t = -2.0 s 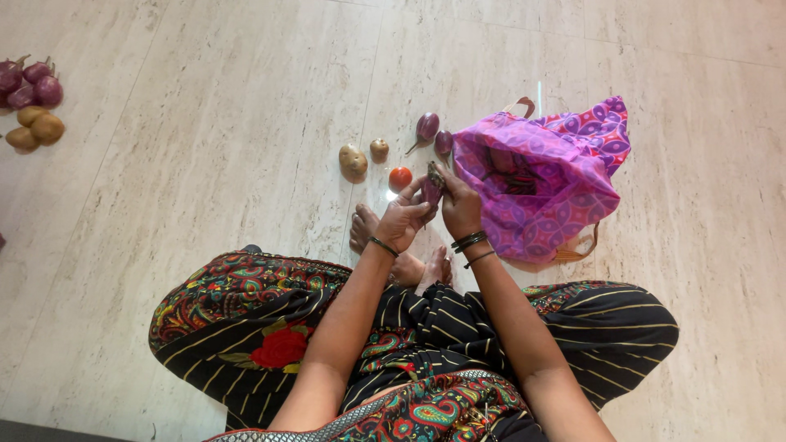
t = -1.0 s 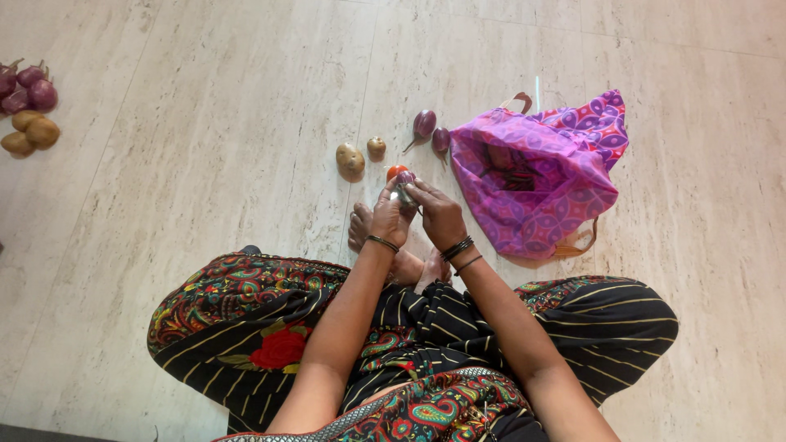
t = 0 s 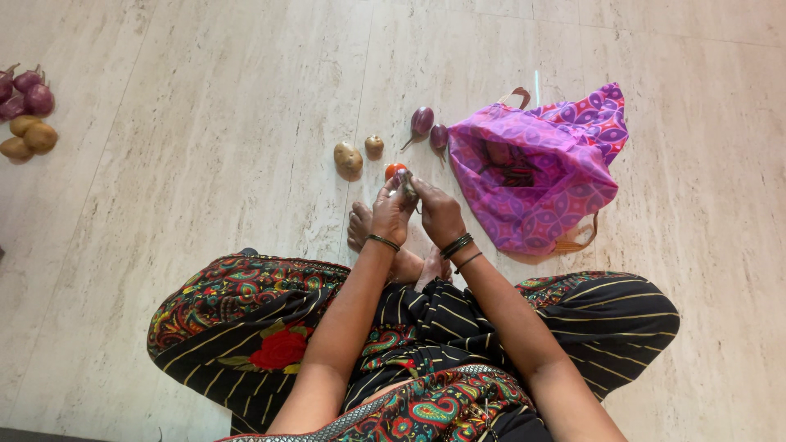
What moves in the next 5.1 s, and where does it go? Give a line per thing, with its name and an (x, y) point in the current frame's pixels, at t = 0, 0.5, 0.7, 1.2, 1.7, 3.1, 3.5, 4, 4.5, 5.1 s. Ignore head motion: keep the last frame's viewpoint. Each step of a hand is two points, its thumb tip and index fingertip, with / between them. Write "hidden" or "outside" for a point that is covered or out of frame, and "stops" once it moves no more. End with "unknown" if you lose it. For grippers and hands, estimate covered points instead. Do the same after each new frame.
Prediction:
small purple eggplant: (403, 182) (411, 175) (407, 180) (404, 179) (414, 181) (409, 186) (429, 198) (420, 197) (412, 200) (405, 197)
small dark checked cloth: (409, 190) (424, 179) (413, 185) (411, 187) (426, 178) (419, 188) (431, 181) (422, 180) (414, 183) (410, 180)
left hand: (404, 186)/(399, 174) (408, 185)/(404, 169) (408, 186)/(403, 168) (410, 186)/(396, 171) (419, 188)/(407, 172) (422, 191)/(403, 175) (429, 199)/(422, 181) (413, 191)/(414, 178) (407, 187)/(407, 179) (402, 184)/(401, 173)
right hand: (425, 199)/(413, 176) (432, 191)/(425, 166) (428, 194)/(417, 173) (426, 194)/(417, 177) (434, 187)/(429, 174) (431, 193)/(425, 179) (445, 186)/(434, 171) (439, 184)/(426, 170) (431, 189)/(417, 175) (428, 189)/(415, 174)

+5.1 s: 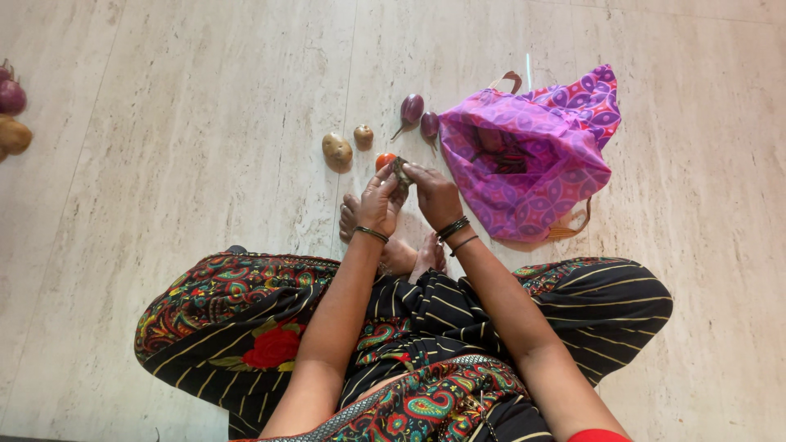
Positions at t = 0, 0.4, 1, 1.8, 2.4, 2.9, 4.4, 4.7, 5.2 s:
small purple eggplant: (398, 188) (402, 188) (391, 177) (406, 191) (408, 189) (386, 175) (410, 193) (392, 185) (394, 200)
small dark checked cloth: (402, 171) (402, 174) (395, 183) (406, 170) (408, 166) (387, 183) (411, 176) (396, 192) (392, 189)
left hand: (394, 175)/(393, 164) (398, 177)/(398, 166) (388, 177)/(385, 165) (403, 181)/(403, 166) (401, 178)/(405, 169) (379, 171)/(385, 166) (395, 184)/(399, 179) (381, 180)/(389, 176) (378, 183)/(386, 177)
right hand: (420, 180)/(406, 165) (421, 181)/(408, 168) (414, 186)/(401, 174) (426, 179)/(411, 163) (425, 177)/(412, 158) (409, 188)/(392, 176) (424, 187)/(415, 173) (413, 197)/(401, 186) (411, 196)/(401, 186)

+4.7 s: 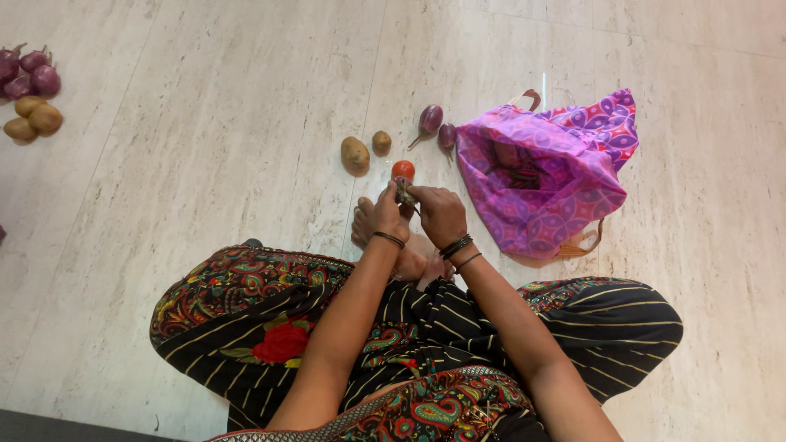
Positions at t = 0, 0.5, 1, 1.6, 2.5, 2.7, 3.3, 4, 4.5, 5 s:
small purple eggplant: (402, 189) (402, 204) (404, 203) (403, 202) (412, 199) (405, 204) (412, 204) stops
small dark checked cloth: (407, 196) (403, 192) (406, 188) (405, 187) (421, 182) (408, 187) (413, 192) stops
left hand: (391, 184)/(400, 180) (388, 186)/(396, 181) (389, 185)/(398, 184) (390, 181)/(399, 180) (399, 184)/(407, 185) (391, 185)/(402, 182) (396, 185)/(407, 184) (410, 187)/(419, 189) (398, 182)/(411, 184) (403, 182)/(416, 182)

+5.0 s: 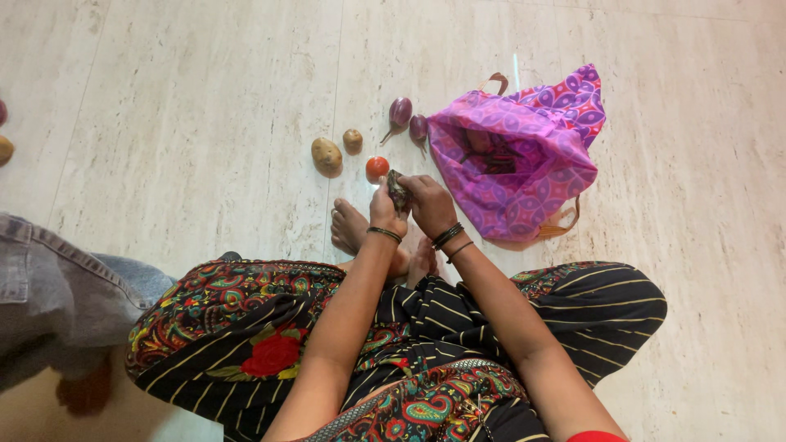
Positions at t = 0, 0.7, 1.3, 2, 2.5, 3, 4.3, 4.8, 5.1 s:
small purple eggplant: (398, 199) (404, 188) (402, 196) (408, 191) (396, 190) (391, 184) (408, 184) (407, 184) (403, 189)
small dark checked cloth: (397, 187) (411, 175) (402, 181) (411, 175) (402, 185) (403, 186) (418, 173) (416, 171) (403, 176)
right hand: (416, 192)/(404, 179) (424, 185)/(414, 170) (415, 194)/(407, 174) (423, 182)/(413, 167) (417, 187)/(406, 176) (419, 192)/(407, 177) (430, 179)/(418, 161) (429, 180)/(416, 161) (425, 181)/(410, 168)

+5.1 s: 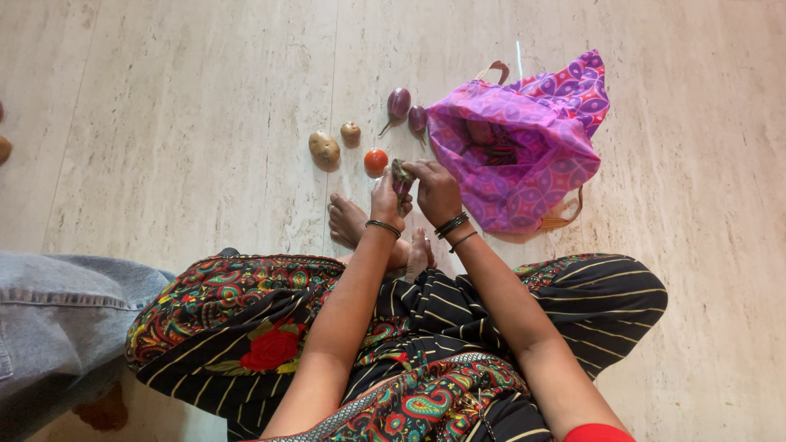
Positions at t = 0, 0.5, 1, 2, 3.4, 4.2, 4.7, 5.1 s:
small purple eggplant: (402, 185) (403, 185) (403, 187) (396, 190) (358, 159) (389, 115) (399, 110) (408, 106)
small dark checked cloth: (402, 172) (404, 170) (404, 171) (397, 175) (454, 148) (571, 193) (558, 188) (554, 187)
small purple eggplant: (418, 118) (418, 118) (418, 118) (418, 118) (418, 118) (418, 118) (418, 118) (412, 101)
left hand: (386, 167)/(398, 174) (391, 165)/(403, 172) (390, 166)/(397, 170) (379, 163)/(388, 166) (358, 162)/(348, 147) (384, 135)/(383, 110) (403, 136)/(402, 103) (444, 138)/(449, 120)
right hand: (424, 177)/(408, 164) (425, 177)/(409, 161) (425, 180)/(411, 163) (417, 184)/(403, 168) (458, 156)/(454, 139) (573, 204)/(577, 188) (559, 198)/(562, 181) (555, 198)/(557, 182)

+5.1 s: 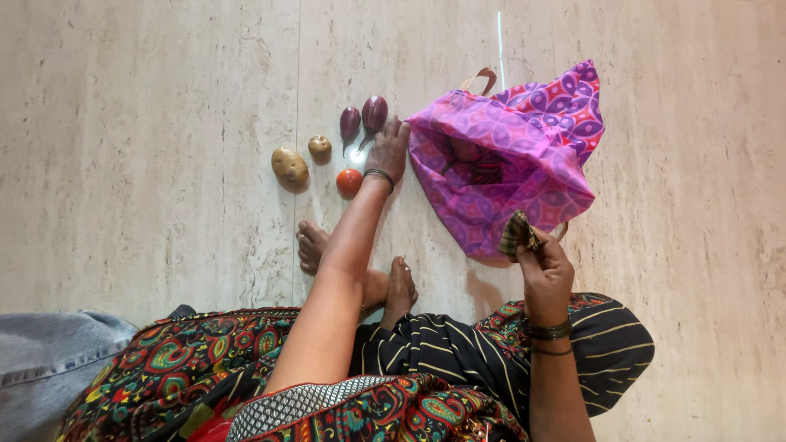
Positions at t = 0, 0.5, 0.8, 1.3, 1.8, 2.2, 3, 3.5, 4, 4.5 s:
small dark checked cloth: (518, 233) (519, 237) (522, 232) hidden hidden hidden (380, 229) (358, 249) (360, 243) (358, 250)
small purple eggplant: (363, 119) (349, 93) (343, 98) (332, 108) stops
oval light-brown potato: hidden hidden hidden hidden hidden (447, 179) (380, 243) (351, 218) (362, 215) (354, 224)
left hand: (402, 146)/(409, 125) (359, 113)/(349, 77) (367, 129)/(352, 90) (361, 237)/(376, 202) (352, 350)/(367, 307) (380, 233)/(392, 227) (363, 220)/(379, 221) (317, 213)/(333, 215) (351, 201)/(364, 209) (326, 199)/(370, 198)
right hand: (519, 247)/(523, 227) (521, 250)/(524, 230) (532, 243)/(523, 210) (464, 162)/(467, 150) (466, 133)/(470, 129) (463, 169)/(448, 160) (391, 235)/(379, 216) (368, 257)/(351, 239) (378, 249)/(360, 240) (369, 250)/(356, 247)

